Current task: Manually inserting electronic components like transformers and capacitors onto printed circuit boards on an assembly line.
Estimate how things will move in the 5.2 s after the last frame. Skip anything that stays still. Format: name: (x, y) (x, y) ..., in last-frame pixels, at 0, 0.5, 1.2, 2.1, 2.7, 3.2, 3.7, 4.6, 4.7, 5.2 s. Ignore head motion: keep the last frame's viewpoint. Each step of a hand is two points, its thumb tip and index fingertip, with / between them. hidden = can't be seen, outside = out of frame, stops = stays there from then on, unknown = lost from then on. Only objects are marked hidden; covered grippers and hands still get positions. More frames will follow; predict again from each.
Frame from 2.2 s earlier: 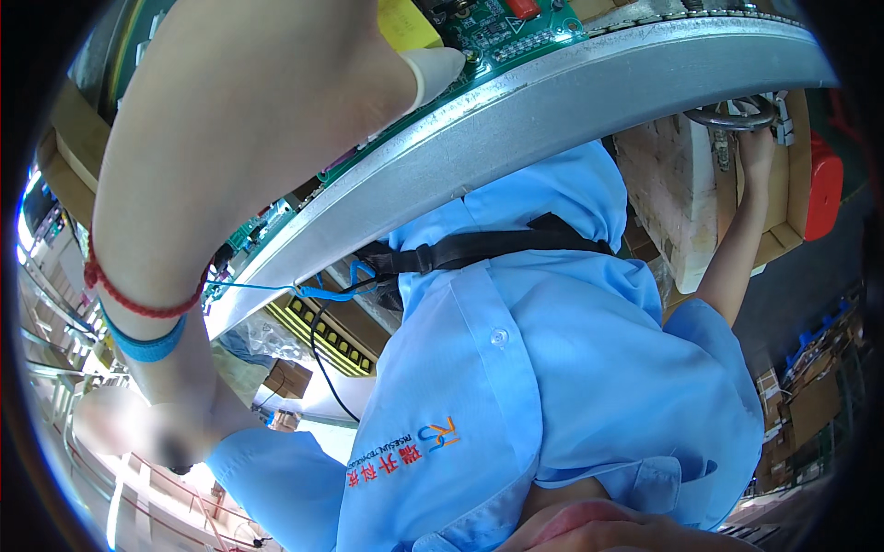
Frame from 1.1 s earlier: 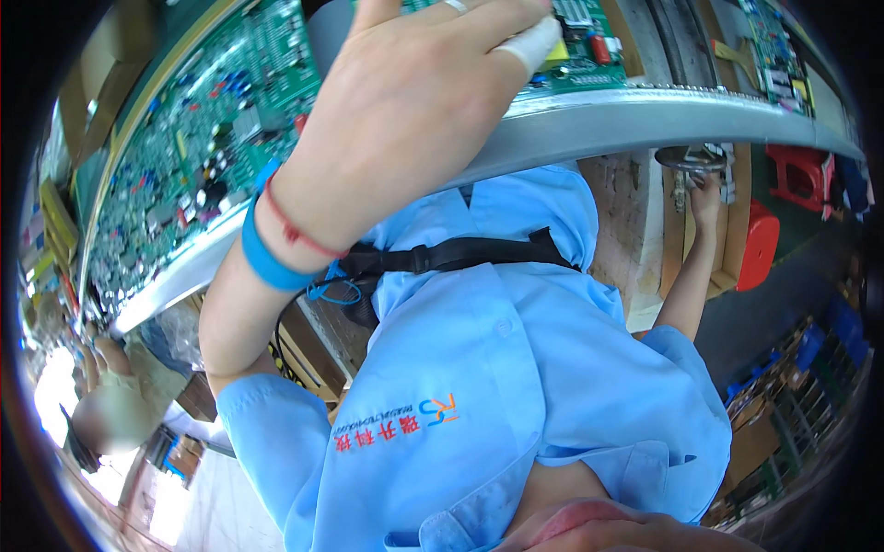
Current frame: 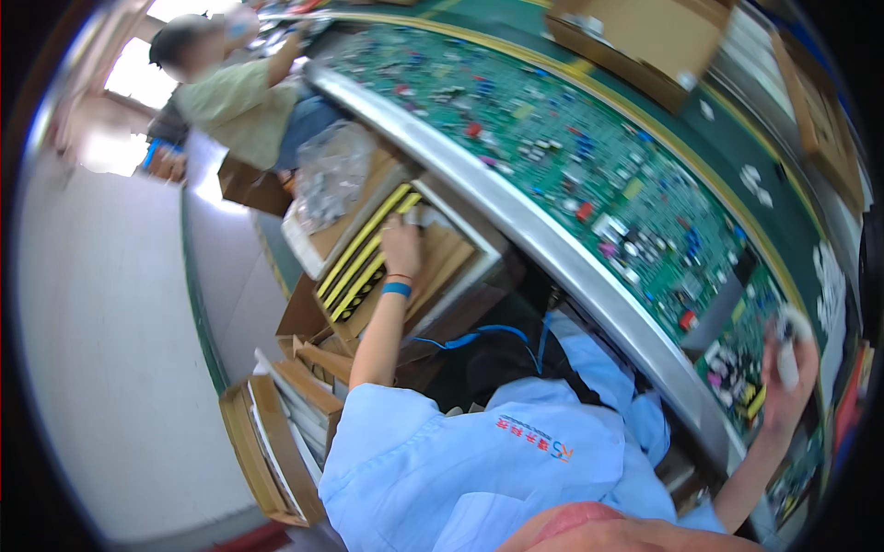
yellow transformer: hidden (396, 224) (389, 227) (547, 277) (575, 333) (538, 284) (513, 270) (525, 256) (529, 256) (625, 228)
transistor on aluminium heatsink: (786, 331) (721, 302) (633, 255) (642, 300) (640, 334) (659, 278) (636, 256) (636, 257) (635, 255) hidden
left hand: (407, 228)/(403, 225) (398, 232)/(395, 221) (380, 225)/(377, 205) (575, 314)/(587, 270) (578, 346)/(606, 324) (541, 271)/(555, 245) (502, 324)/(526, 237) (524, 297)/(533, 230) (531, 294)/(535, 227) (624, 269)/(634, 171)
right hand: (783, 339)/(782, 304) (730, 319)/(739, 280) (646, 279)/(647, 252) (648, 316)/(659, 271) (641, 358)/(649, 309) (666, 302)/(673, 265) (650, 278)/(649, 248) (653, 280)/(641, 244) (651, 280)/(638, 243) (707, 298)/(718, 254)

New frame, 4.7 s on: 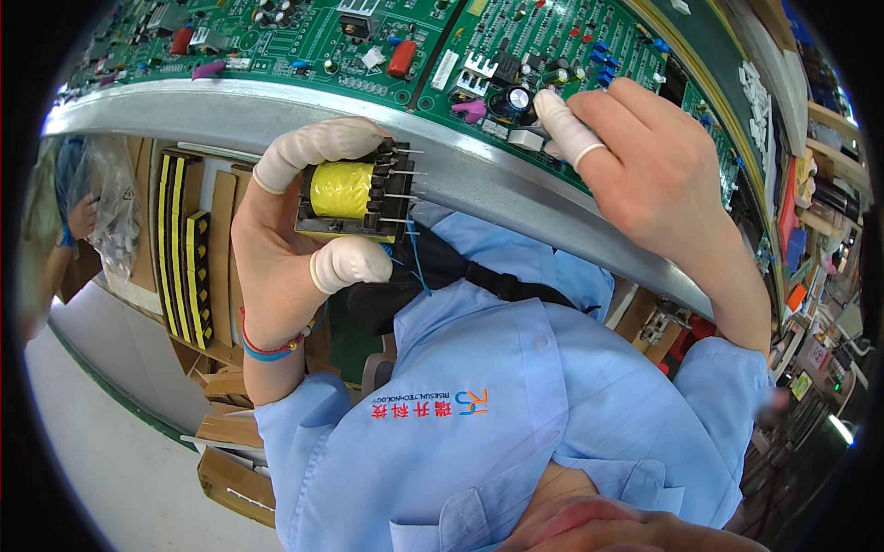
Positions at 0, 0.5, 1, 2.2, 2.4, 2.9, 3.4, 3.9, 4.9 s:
yellow transformer: hidden hidden (737, 249) (737, 249) (737, 249) (730, 260) (749, 305) stops
yellow transformer: (354, 192) (565, 96) (604, 114) (584, 130) (617, 154) (684, 199) (798, 366) (798, 366) hidden
green circuit board: (716, 149) (716, 149) (716, 149) (716, 149) (716, 149) (730, 229) (754, 274) stops
green circuit board: (550, 69) (550, 69) (550, 69) (575, 104) (603, 101) (672, 141) (715, 219) (743, 249) (743, 249)
left hand: (392, 279)/(346, 128) (569, 177)/outside (566, 137)/(650, 60) (548, 141)/(629, 90) (583, 160)/(670, 121) (666, 216)/(701, 173) (821, 348)/(806, 326) unknown
right hand: (574, 147)/(548, 96) (687, 183)/(714, 129) (715, 211)/(734, 181) (675, 252)/(685, 227) (587, 288)/(577, 259) (554, 223)/(554, 187) (641, 249)/(642, 234) (673, 254)/(676, 245) (679, 256)/(680, 251)

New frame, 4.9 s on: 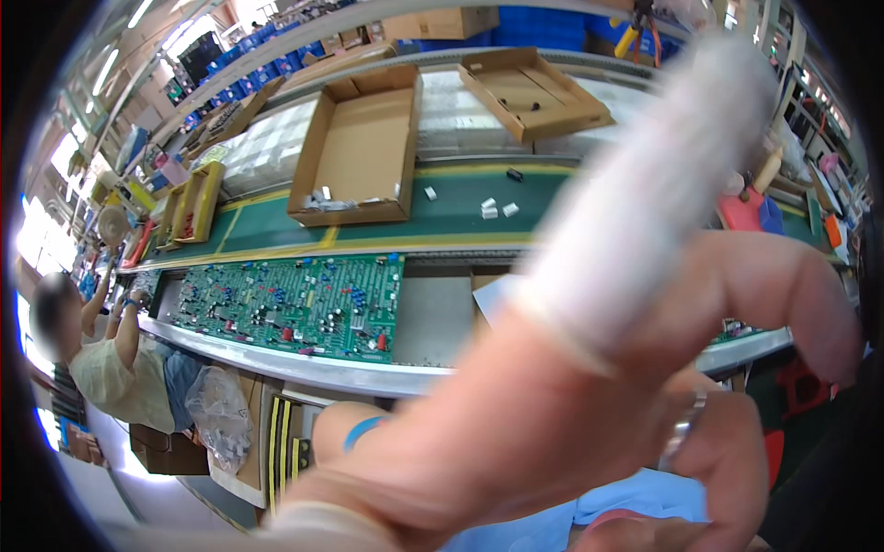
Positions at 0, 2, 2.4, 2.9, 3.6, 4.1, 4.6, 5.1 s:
green circuit board: (352, 306) (352, 306) (379, 307) (467, 298) (479, 306) (476, 309) (521, 314) (521, 314)
green circuit board: (269, 299) (253, 312) (287, 308) (356, 304) (367, 301) (364, 303) (402, 304) (388, 303)
cardboard tray of black capacitors: (532, 97) (538, 116) (522, 105) (531, 95) (509, 104) (520, 142) stops
left hand: outside (274, 308)/(278, 298) (292, 306)/(297, 286) (370, 307)/(369, 268) (399, 310)/(390, 269) (402, 306)/(393, 268) (426, 310)/(429, 278) (543, 208)/(540, 207)
right hand: (640, 352)/(640, 347) (595, 128)/(583, 116) (574, 126)/(566, 101) (546, 127)/(538, 113) (509, 184)/(494, 172) (610, 201)/(615, 192) (600, 199)/(588, 188) (593, 203)/(589, 197)

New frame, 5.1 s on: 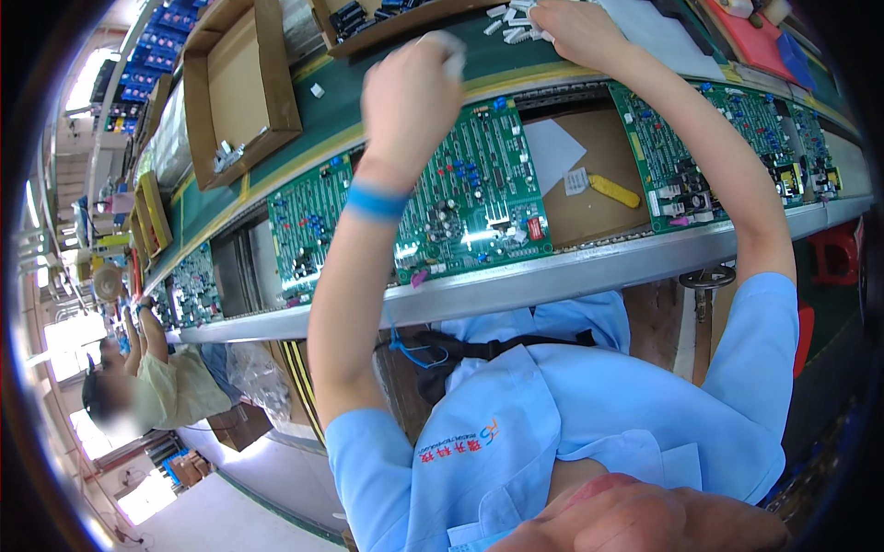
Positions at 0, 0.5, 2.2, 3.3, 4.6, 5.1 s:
white plastic connector: hidden (501, 36) hidden hidden (246, 270) (275, 286)
left hand: (451, 61)/(452, 60) (501, 41)/(495, 34) (400, 254)/(393, 258) (379, 219)/(370, 221) (264, 273)/(270, 255) (289, 289)/(291, 294)
right hand: (550, 31)/(543, 24) (561, 27)/(557, 21) (471, 51)/(470, 39) (498, 38)/(493, 35) (537, 17)/(508, 9) (539, 14)/(524, 3)

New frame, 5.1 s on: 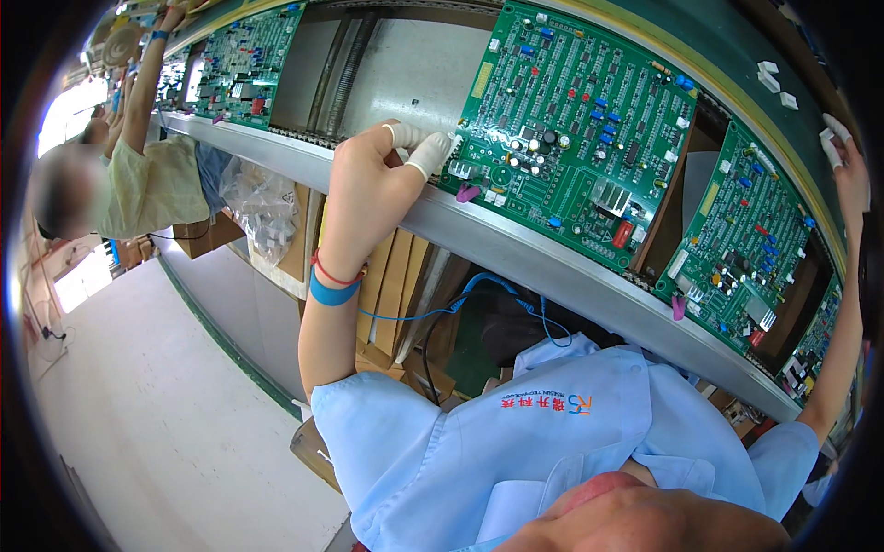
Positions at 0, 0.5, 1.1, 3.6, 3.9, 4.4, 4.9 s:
black cube relay: hidden hidden hidden hidden (747, 288) (718, 274) (718, 272)
black cube relay: hidden hidden hidden hidden (759, 302) (768, 306) (777, 309)
left hand: (441, 145)/(433, 150) (445, 150)/(435, 152) (384, 117)/(394, 104) (699, 247)/(717, 231) (679, 232)/(706, 215) (665, 232)/(693, 219) (687, 252)/(713, 244)

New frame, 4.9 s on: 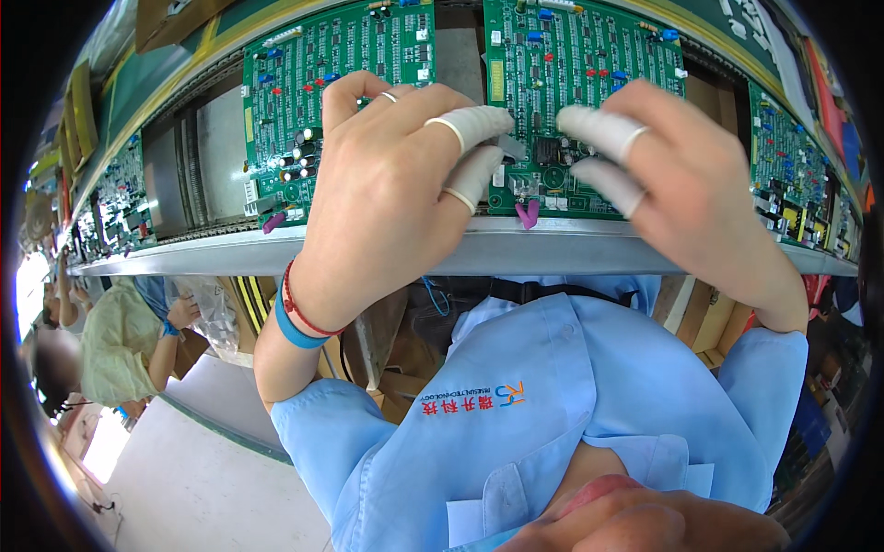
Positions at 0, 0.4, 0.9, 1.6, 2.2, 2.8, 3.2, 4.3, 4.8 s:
black cube relay: (659, 145) (673, 143) (669, 127) (668, 119) (581, 81) (441, 52) (271, 172) (281, 171) (281, 171)
small finned heatsink: (510, 146) (518, 156) (520, 167) (518, 170) (530, 170) stops
left hand: (479, 153)/(499, 124) (487, 166)/(510, 145) (488, 167)/(516, 148) (489, 170)/(514, 146) outside outside (121, 95)/(115, 88) (246, 182)/(246, 167) (246, 194)/(254, 176)
right hand: (602, 168)/(590, 133) (677, 157)/(662, 119) (687, 158)/(675, 130) (689, 155)/(675, 132) (693, 162)/(687, 125) (483, 52)/(427, 32) (289, 163)/(268, 156) (384, 29)/(346, 4) outside

